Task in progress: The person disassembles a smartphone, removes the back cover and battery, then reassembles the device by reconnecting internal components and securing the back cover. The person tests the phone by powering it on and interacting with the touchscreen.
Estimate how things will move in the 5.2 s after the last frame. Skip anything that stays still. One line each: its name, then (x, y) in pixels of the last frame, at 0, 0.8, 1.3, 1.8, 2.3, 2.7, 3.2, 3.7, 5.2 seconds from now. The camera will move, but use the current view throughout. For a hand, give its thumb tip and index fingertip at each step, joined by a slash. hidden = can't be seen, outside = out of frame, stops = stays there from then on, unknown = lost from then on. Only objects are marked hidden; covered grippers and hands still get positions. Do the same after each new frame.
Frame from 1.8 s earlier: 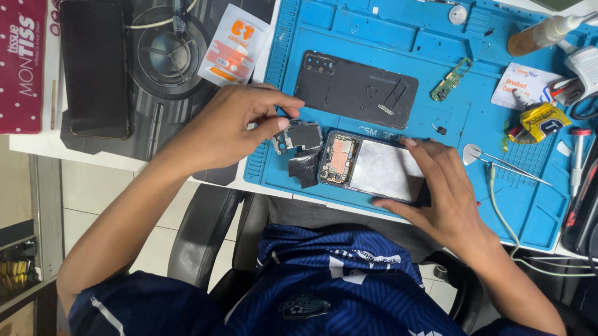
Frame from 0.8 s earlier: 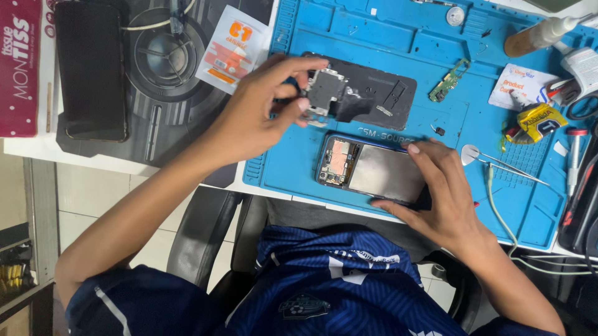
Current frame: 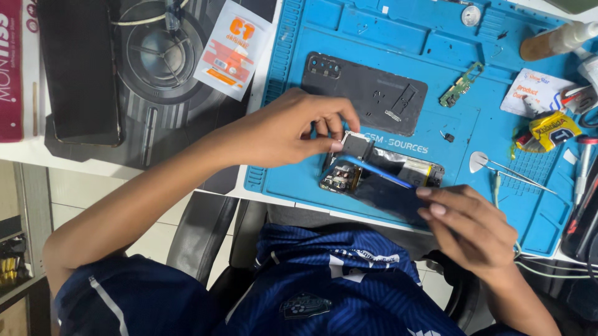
black motherboard cover plate: (356, 147) (345, 166) (349, 168) (348, 167) (347, 162) stops
blue phone frame: (388, 187) (392, 178) (393, 176) (390, 176) (388, 175) (383, 172) (386, 174) (381, 173) (383, 170)
left hand: (343, 151)/(359, 130) (335, 158)/(352, 140) (331, 160)/(347, 141) (330, 152)/(343, 138) (347, 193)/(355, 130) (328, 198)/(349, 131) (326, 197)/(347, 130) (323, 197)/(350, 123) (330, 205)/(322, 175)
right hand: (421, 208)/(435, 200) (434, 175)/(436, 153) (433, 172)/(435, 154) (428, 169)/(428, 155) (390, 213)/(408, 154) (355, 224)/(360, 168) (340, 212)/(349, 166) (349, 203)/(343, 170) (348, 205)/(348, 172)

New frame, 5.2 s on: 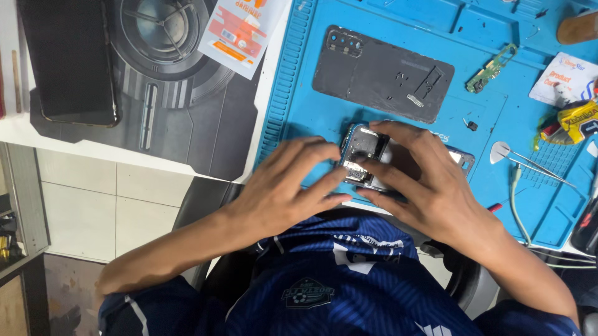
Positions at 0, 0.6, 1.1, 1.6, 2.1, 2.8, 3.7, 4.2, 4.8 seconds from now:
left hand: (345, 199)/(338, 169) (359, 199)/(349, 163) (355, 195)/(348, 167) (343, 191)/(361, 130) (339, 188)/(356, 137) (339, 184)/(358, 127) (330, 176)/(344, 126) (329, 183)/(342, 130) (344, 195)/(357, 159)
right hand: (364, 200)/(366, 165) (359, 204)/(369, 145) (363, 200)/(366, 144) (360, 200)/(381, 129) (360, 198)/(384, 122) (368, 199)/(389, 128) (375, 199)/(380, 161) (376, 203)/(381, 165) (376, 204)/(381, 167)

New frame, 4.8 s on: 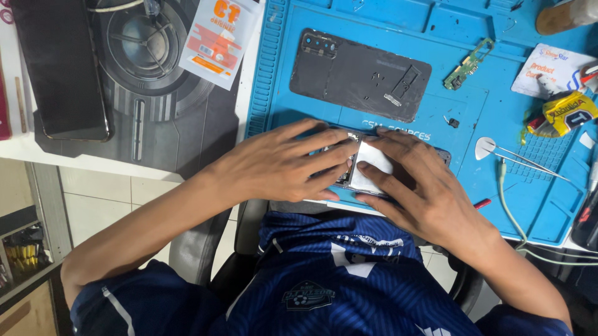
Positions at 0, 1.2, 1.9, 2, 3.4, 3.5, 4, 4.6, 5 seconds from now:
black motherboard cover plate: (342, 157) (342, 154) (356, 137) (355, 133) hidden hidden hidden hidden hidden
blue phone frame: (383, 165) (383, 163) (388, 154) (387, 148) (372, 143) (371, 142) (387, 130) (393, 136) (410, 123)
opened smartphone body: (383, 165) (383, 163) (388, 149) (387, 144) (372, 140) (371, 139) (387, 130) (393, 137) (410, 127)
left hand: (331, 195)/(342, 160) (309, 172)/(315, 154) (334, 158)/(340, 139) (332, 151)/(337, 136) (355, 147)/(351, 143) (354, 145)/(352, 140) (368, 139)/(373, 120) (359, 134)/(358, 133) (370, 119)/(368, 114)
right hand: (361, 203)/(364, 167) (370, 200)/(364, 166) (400, 168)/(404, 145) (398, 162)/(404, 139) (375, 154)/(380, 144) (375, 154)/(380, 144) (382, 142)/(389, 118) (378, 144)/(382, 127) (439, 140)/(452, 115)

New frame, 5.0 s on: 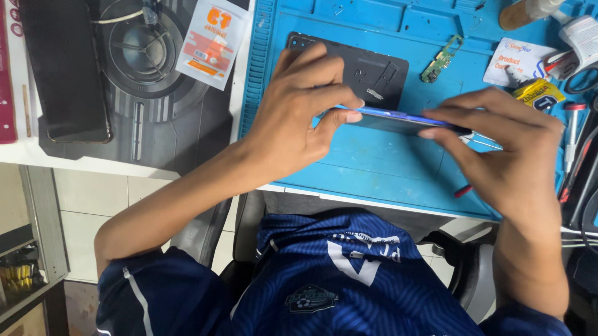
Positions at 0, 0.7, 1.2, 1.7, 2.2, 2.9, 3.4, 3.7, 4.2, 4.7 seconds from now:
black motherboard cover plate: hidden hidden hidden hidden hidden (442, 97) (480, 154) (459, 165) (458, 186) (463, 202)
blue phone frame: (392, 118) (420, 125) (419, 125) (407, 129) (406, 128) (436, 139) (452, 180) (436, 183) (439, 201) (452, 205)
opened smartphone body: (392, 121) (420, 127) (418, 126) (407, 129) (406, 128) (436, 139) (452, 180) (436, 183) (439, 201) (452, 207)
left hand: (355, 117)/(352, 112) (389, 138)/(378, 114) (403, 130)/(397, 120) (388, 139)/(388, 120) (390, 139)/(393, 125) (398, 159)/(408, 148) (414, 181)/(424, 154) (416, 169)/(418, 157) (402, 173)/(408, 163) (409, 184)/(419, 166)
right hand: (422, 133)/(432, 108) (456, 137)/(465, 117) (419, 136)/(427, 113) (416, 142)/(417, 122) (409, 140)/(410, 119) (389, 217)/(420, 187) (468, 186)/(479, 165) (450, 191)/(461, 174) (513, 211)/(515, 190) (524, 226)/(516, 199)

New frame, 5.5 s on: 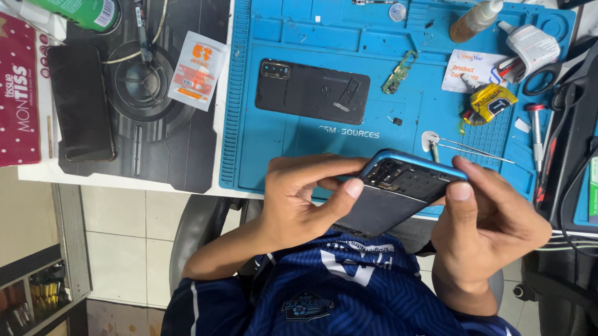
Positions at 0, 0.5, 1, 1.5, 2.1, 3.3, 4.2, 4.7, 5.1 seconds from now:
black motherboard cover plate: (406, 180) (401, 185) (399, 206) (399, 252) (388, 243) (400, 160) (419, 101) (321, 58) (236, 76)
blue phone frame: (391, 195) (381, 206) (376, 227) (386, 274) (376, 276) (390, 199) (410, 145) (331, 100) (258, 109)
opened smartphone body: (391, 195) (381, 206) (376, 227) (386, 274) (376, 276) (390, 199) (410, 145) (331, 100) (258, 109)
left hand: (356, 181)/(366, 160) (356, 179)/(360, 167) (369, 189)/(371, 180) (377, 235)/(379, 233) (360, 224)/(355, 235) (376, 133)/(360, 160) (395, 80)/(392, 95) (345, 96)/(341, 76) (272, 108)/(253, 82)
right hand: (455, 181)/(462, 164) (446, 183)/(446, 167) (440, 196)/(437, 186) (394, 231)/(396, 234) (420, 229)/(410, 236) (432, 187)/(412, 179) (446, 146)/(433, 169) (383, 151)/(390, 133) (333, 126)/(332, 123)

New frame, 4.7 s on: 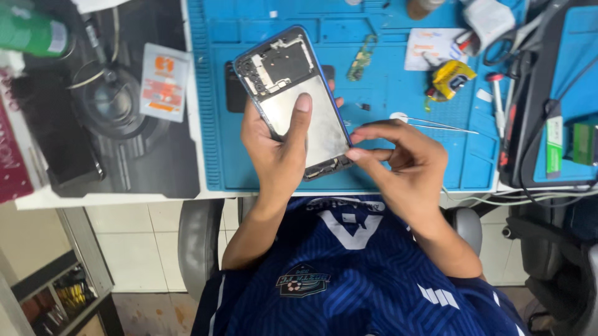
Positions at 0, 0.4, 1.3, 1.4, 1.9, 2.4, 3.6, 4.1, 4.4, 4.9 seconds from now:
black motherboard cover plate: (278, 65) (198, 97) (297, 107) (301, 107) (336, 154) hidden hidden hidden hidden hidden
blue phone frame: (295, 105) (227, 125) (301, 147) (305, 145) (333, 155) (337, 145) (370, 141) (376, 127) (362, 140) (361, 144)
opened smartphone body: (295, 105) (227, 125) (301, 147) (305, 145) (334, 157) (337, 142) (370, 136) (376, 123) (362, 136) (361, 140)
left hand: (307, 99)/(301, 78) (239, 122)/(216, 98) (285, 143)/(281, 118) (294, 140)/(293, 116) (340, 164)/(334, 144) (338, 168)/(337, 163) (358, 164)/(347, 158) (370, 158)/(364, 137) (344, 145)/(335, 143) (390, 173)/(386, 150)
right hand: (356, 146)/(359, 127) (306, 125)/(304, 122) (337, 103)/(332, 93) (342, 110)/(338, 95) (368, 126)/(361, 113) (383, 188)/(388, 173) (375, 165)/(389, 138) (385, 147)/(393, 134) (419, 143)/(434, 119) (429, 174)/(421, 155)

